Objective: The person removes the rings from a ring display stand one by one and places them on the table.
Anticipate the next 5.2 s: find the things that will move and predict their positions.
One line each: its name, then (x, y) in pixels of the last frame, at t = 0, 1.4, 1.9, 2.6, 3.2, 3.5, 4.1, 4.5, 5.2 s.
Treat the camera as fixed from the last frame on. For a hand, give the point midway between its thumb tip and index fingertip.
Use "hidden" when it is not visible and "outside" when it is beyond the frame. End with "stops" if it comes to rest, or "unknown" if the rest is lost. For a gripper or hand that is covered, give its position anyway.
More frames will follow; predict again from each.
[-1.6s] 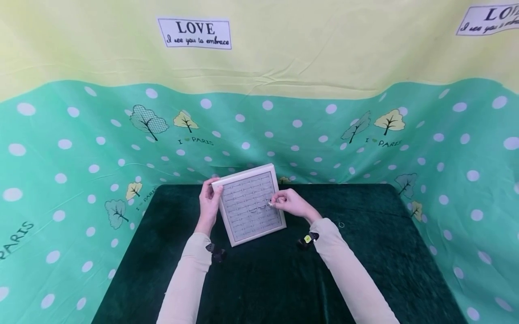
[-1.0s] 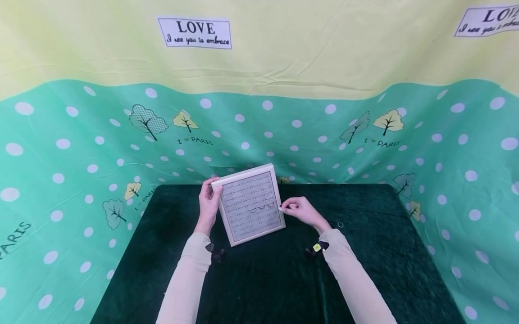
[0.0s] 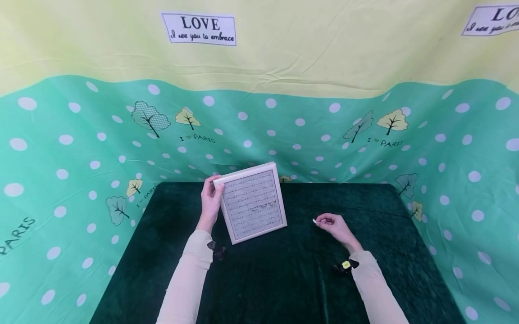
silver ring: (315, 221) (326, 232) (321, 232) (322, 230) hidden hidden hidden (323, 230) (323, 230)
right hand: (316, 223) (327, 235) (322, 235) (322, 233) (315, 229) (307, 227) (293, 216) (282, 209) (271, 204)

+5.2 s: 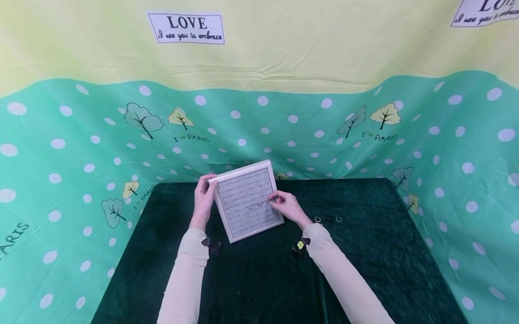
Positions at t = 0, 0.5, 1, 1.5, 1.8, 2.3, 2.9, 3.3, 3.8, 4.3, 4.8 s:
gold ring: (268, 201) (268, 201) (270, 203) (278, 210) (283, 215) (294, 219) (311, 223) (322, 226) (329, 228) stops
right hand: (267, 202) (267, 203) (269, 206) (276, 212) (282, 218) (294, 222) (311, 226) (320, 229) (328, 230) stops

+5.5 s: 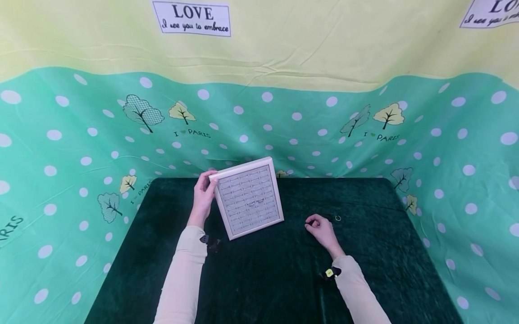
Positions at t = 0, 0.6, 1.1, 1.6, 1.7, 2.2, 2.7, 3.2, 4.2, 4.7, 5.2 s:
thin dark metal ring: (260, 202) (260, 202) (260, 202) (260, 202) (260, 202) (260, 201) (260, 203) (264, 206) (282, 213) (294, 216) (307, 219)
right hand: (304, 225) (288, 216) (275, 208) (262, 203) (261, 203) (259, 203) (259, 205) (261, 207) (280, 215) (293, 218) (306, 221)

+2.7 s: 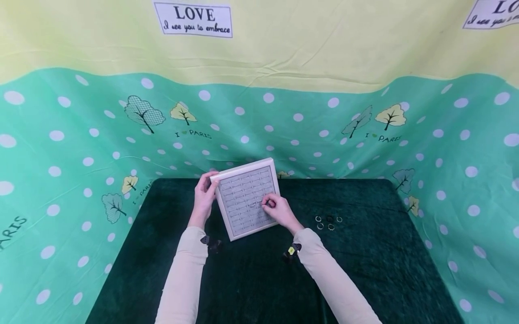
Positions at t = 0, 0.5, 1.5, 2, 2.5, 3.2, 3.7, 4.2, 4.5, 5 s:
thin dark metal ring: (261, 203) (265, 207) (283, 214) (295, 217) (308, 221) (331, 228) (340, 229) stops
right hand: (260, 206) (262, 207) (281, 216) (294, 219) (307, 222) (330, 228) (339, 230) (340, 231) (341, 230) (328, 226)

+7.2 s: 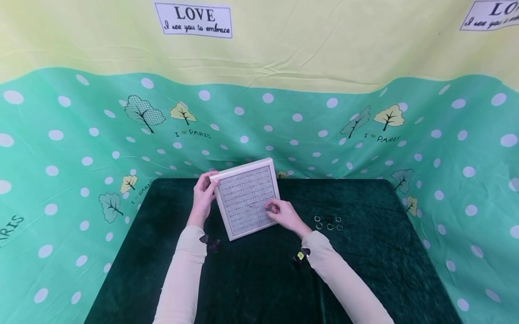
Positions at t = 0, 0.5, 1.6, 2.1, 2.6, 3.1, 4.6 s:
silver ring with ornament: (251, 205) (252, 205) (253, 214) (265, 219) (279, 224) (294, 228) (320, 234)
right hand: (263, 212) (252, 208) (252, 217) (263, 222) (278, 228) (293, 231) (318, 237)

